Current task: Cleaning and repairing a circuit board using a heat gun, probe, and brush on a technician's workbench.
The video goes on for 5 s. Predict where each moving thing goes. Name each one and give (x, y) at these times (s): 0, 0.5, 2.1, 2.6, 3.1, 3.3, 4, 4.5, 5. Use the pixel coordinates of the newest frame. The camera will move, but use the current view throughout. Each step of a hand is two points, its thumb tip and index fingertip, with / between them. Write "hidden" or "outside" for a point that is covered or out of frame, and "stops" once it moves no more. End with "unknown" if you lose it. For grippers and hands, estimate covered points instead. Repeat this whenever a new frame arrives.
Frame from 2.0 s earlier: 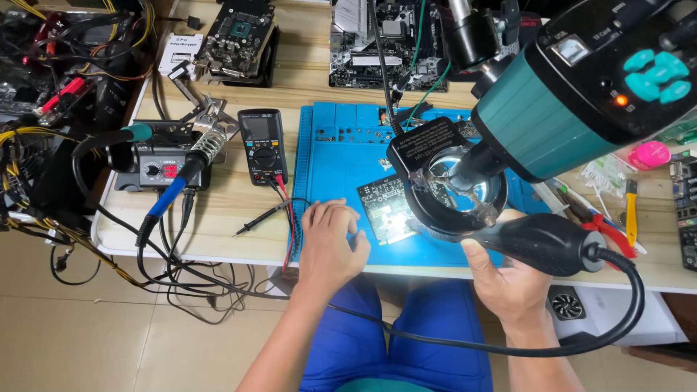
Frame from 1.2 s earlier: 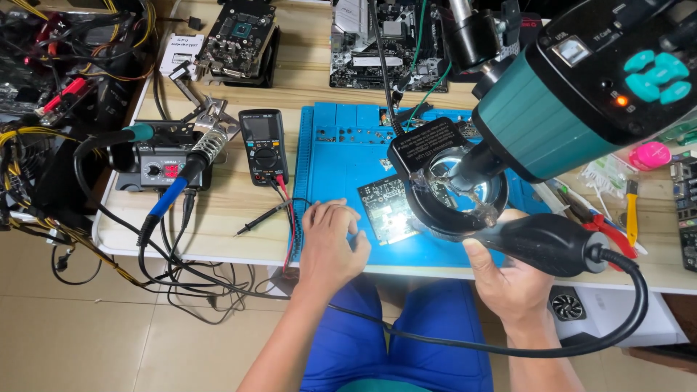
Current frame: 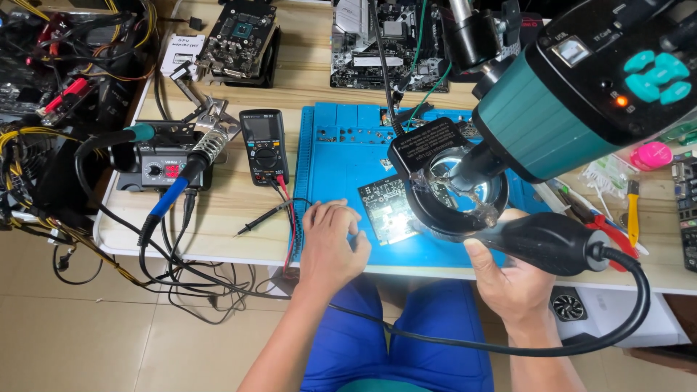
black hot air gun: (537, 241) (536, 240) (220, 381) (230, 382) (240, 384) (273, 350) (358, 249) (362, 243) (363, 242)
blue-handled soldering iron: (179, 186) (179, 186) (179, 186) (167, 182) (443, 285) (494, 268) (494, 265) (489, 269) (484, 268)
left hand: (359, 236)/(352, 235) (359, 235)/(351, 235) outside unknown
right hand: (467, 234)/(483, 229) (469, 233)/(482, 231) (297, 390)/(269, 374) (169, 184)/(163, 166) (419, 285)/(426, 263) (480, 264)/(480, 253) (467, 253)/(468, 245) (468, 261)/(469, 248) (461, 263)/(464, 252)

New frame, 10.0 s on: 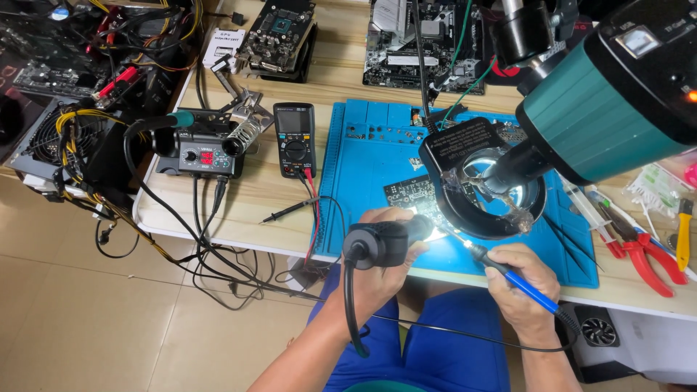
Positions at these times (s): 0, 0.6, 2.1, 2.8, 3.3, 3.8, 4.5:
blue-handled soldering iron: (510, 275) (529, 255) (519, 257) stops
right hand: (487, 268)/(491, 258) (505, 243)/(508, 244) (497, 243)/(501, 243) stops

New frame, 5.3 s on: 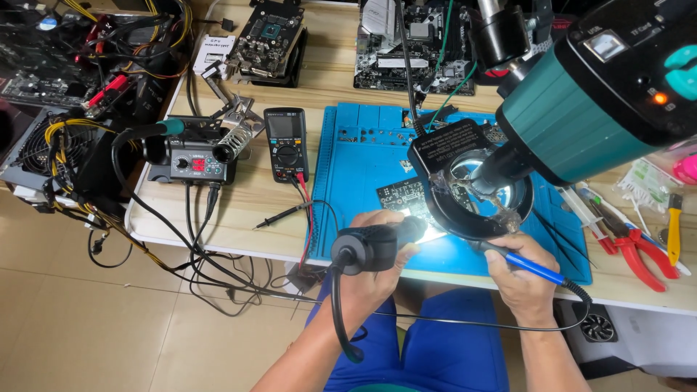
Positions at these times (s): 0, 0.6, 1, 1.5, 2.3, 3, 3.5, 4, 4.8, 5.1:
left hand: (415, 246)/(402, 216) (416, 246)/(403, 216) (415, 245)/(407, 226) (415, 243)/(407, 230) (411, 244)/(404, 224) (413, 243)/(407, 230) (411, 243)/(405, 226) (413, 241)/(408, 233) (410, 246)/(403, 223) (411, 248)/(402, 220)
right hand: (490, 243)/(494, 244) (490, 243)/(493, 243) (490, 250)/(490, 244) (487, 254)/(489, 245) (480, 258)/(483, 248) (480, 256)/(482, 248) (480, 257)/(483, 248) (481, 256)/(483, 249) (489, 254)/(491, 245) (489, 254)/(491, 246)

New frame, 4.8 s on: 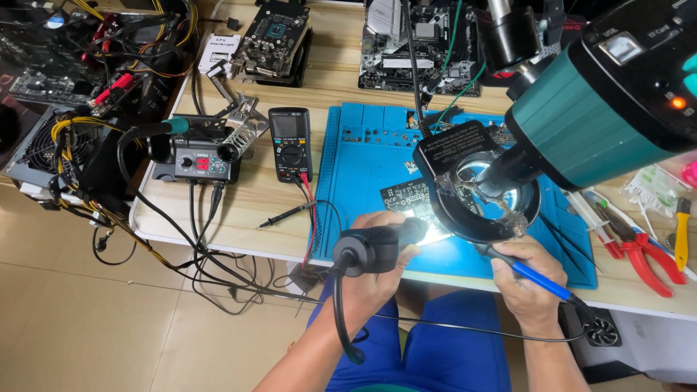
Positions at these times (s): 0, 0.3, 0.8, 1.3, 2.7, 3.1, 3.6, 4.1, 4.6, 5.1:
left hand: (416, 249)/(408, 225) (417, 251)/(407, 223) (421, 252)/(410, 225) (422, 260)/(410, 230) stops

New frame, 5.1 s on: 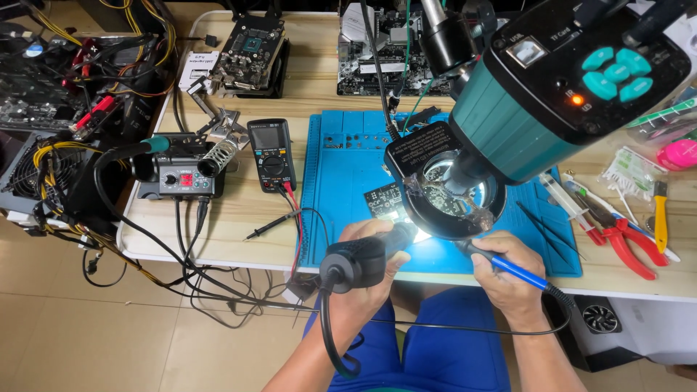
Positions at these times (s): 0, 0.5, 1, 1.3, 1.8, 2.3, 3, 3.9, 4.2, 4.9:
black hot air gun: (363, 260) (364, 260) (363, 259) (363, 259) (364, 259) (362, 259) (346, 267) (297, 295) (215, 338) (35, 364)
blue-handled soldering iron: (497, 260) (496, 260) (496, 260) (497, 261) (498, 261) (498, 262) (499, 261) (502, 260) (502, 262) (511, 260)
left hand: (403, 256)/(392, 228) (405, 257)/(394, 229) (403, 257)/(392, 227) (404, 257)/(394, 228) (404, 257)/(393, 227) (403, 257)/(392, 227) (390, 266)/(377, 233) (341, 282)/(329, 248) (268, 309)/(245, 277) (63, 359)/outside
right hand: (474, 253)/(477, 245) (473, 254)/(476, 245) (473, 253)/(476, 246) (473, 254)/(475, 246) (474, 255)/(477, 245) (475, 254)/(477, 246) (476, 254)/(478, 245) (481, 250)/(483, 243) (481, 250)/(482, 243) (488, 247)/(495, 240)

